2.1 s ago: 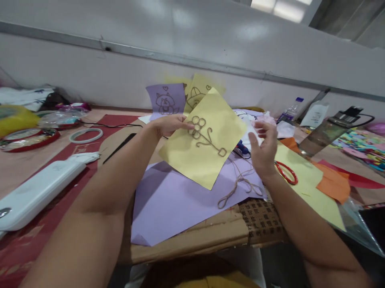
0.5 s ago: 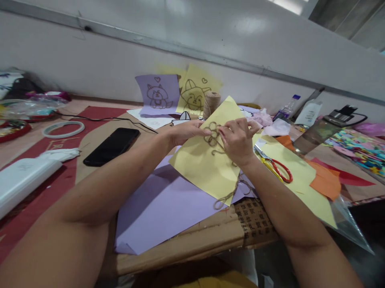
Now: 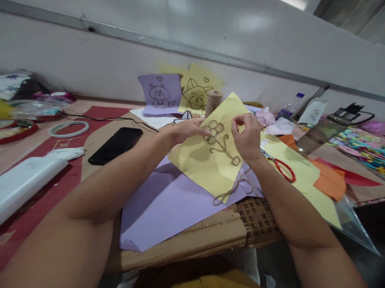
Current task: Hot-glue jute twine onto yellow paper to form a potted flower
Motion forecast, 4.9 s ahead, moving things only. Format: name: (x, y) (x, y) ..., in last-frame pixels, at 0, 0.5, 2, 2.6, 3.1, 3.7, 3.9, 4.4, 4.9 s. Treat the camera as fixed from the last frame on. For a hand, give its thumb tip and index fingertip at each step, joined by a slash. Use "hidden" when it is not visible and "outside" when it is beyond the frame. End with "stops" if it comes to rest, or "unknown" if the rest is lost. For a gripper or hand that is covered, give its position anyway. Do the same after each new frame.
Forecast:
yellow paper with twine flower: (212, 149) (212, 156) (211, 159) (210, 158) (210, 160) (208, 156) (208, 157) (206, 155) (207, 152)
left hand: (215, 137)/(218, 130) (215, 139)/(220, 132) (214, 136)/(216, 134) (213, 136)/(215, 135) (213, 137)/(216, 135) (211, 135)/(212, 133) (214, 137)/(215, 134) (210, 133)/(210, 132) (212, 134)/(212, 133)
right hand: (233, 123)/(232, 124) (227, 127)/(226, 130) (219, 131)/(218, 133) (229, 124)/(228, 128) (227, 128)/(227, 131) (221, 134)/(220, 133) (222, 134)/(221, 136) (228, 128)/(226, 129) (226, 131)/(226, 132)

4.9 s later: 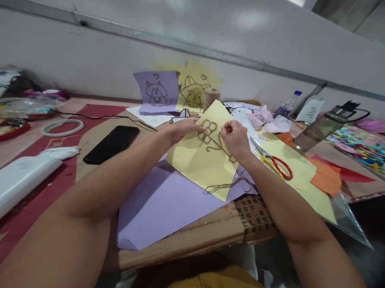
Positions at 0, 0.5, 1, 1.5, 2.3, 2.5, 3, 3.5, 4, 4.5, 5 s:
yellow paper with twine flower: (205, 150) (196, 140) (200, 113) (219, 98) (206, 96) (206, 97) (210, 109) (206, 115) (203, 112) (197, 118) (205, 113)
left hand: (210, 132)/(210, 131) (198, 120)/(199, 118) (178, 101)/(182, 98) unknown
right hand: (224, 129)/(224, 131) (240, 115)/(239, 123) (234, 113)/(218, 123) (236, 116)/(239, 113) (238, 121)/(243, 116) (234, 123)/(239, 117) (234, 122)/(237, 119) (231, 124)/(232, 123) (230, 123)/(231, 122) (224, 130)/(225, 130) (233, 121)/(232, 121)

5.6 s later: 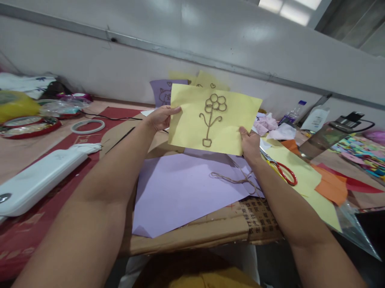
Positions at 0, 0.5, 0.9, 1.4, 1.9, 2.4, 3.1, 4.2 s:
yellow paper with twine flower: (212, 119) (212, 119) (212, 120) (212, 120) (212, 122) (211, 124) (206, 133) (197, 167)
left hand: (181, 109)/(184, 113) (181, 109)/(183, 113) (181, 109)/(183, 112) (180, 109)/(183, 112) (175, 99)/(183, 104) (168, 85)/(175, 94) (177, 97)/(177, 104) (198, 144)/(187, 145)
right hand: (240, 127)/(238, 128) (240, 127)/(237, 128) (240, 127)/(237, 128) (239, 128)/(237, 128) (239, 128)/(237, 128) (238, 127)/(237, 129) (233, 130)/(232, 133) (201, 168)/(207, 164)

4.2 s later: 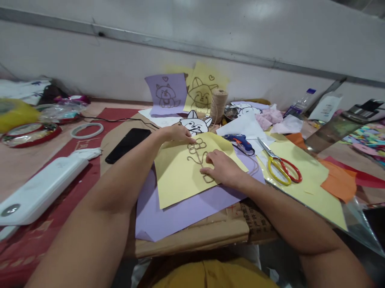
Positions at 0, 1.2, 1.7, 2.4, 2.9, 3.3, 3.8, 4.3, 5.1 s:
right hand: (201, 168)/(207, 164) (254, 130)/(260, 132) unknown

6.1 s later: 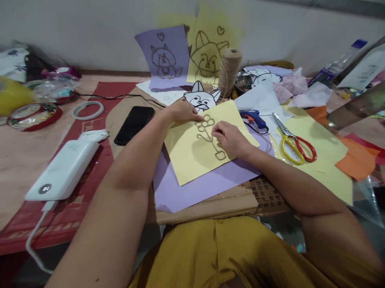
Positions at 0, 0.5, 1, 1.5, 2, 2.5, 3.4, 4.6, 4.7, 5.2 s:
yellow paper with twine flower: (208, 142) (207, 143) (210, 145) (210, 145) (210, 145) (210, 145) (210, 145) (201, 129) (199, 131) (203, 146)
right hand: (212, 135)/(213, 138) (209, 134)/(211, 138) (243, 105)/(234, 109) (240, 111)/(229, 105) (236, 113)/(233, 114) (232, 116)/(239, 107) (330, 161)/(329, 183) (231, 119)/(239, 102) (229, 122)/(229, 117) (246, 118)/(249, 107)

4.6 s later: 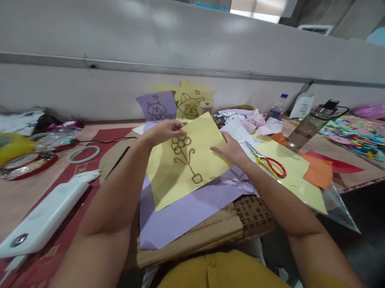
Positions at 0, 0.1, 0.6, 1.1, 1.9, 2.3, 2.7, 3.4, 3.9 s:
yellow paper with twine flower: (186, 160) (185, 162) (192, 175) (190, 179) (190, 180) (194, 182) (196, 181) (193, 172) (192, 153)
left hand: (188, 135)/(186, 136) (188, 136)/(185, 136) (192, 155)/(184, 154) (194, 158)/(185, 158) (189, 158)/(188, 159) (194, 160)/(189, 158) (194, 160)/(189, 158) (193, 151)/(189, 151) (189, 133)/(182, 136)
right hand: (210, 149)/(215, 136) (210, 152)/(211, 148) (222, 147)/(223, 139) (200, 172)/(196, 170) (188, 166)/(187, 168) (186, 180)/(187, 181) (189, 176)/(187, 178) (192, 175)/(193, 179) (220, 145)/(222, 140)

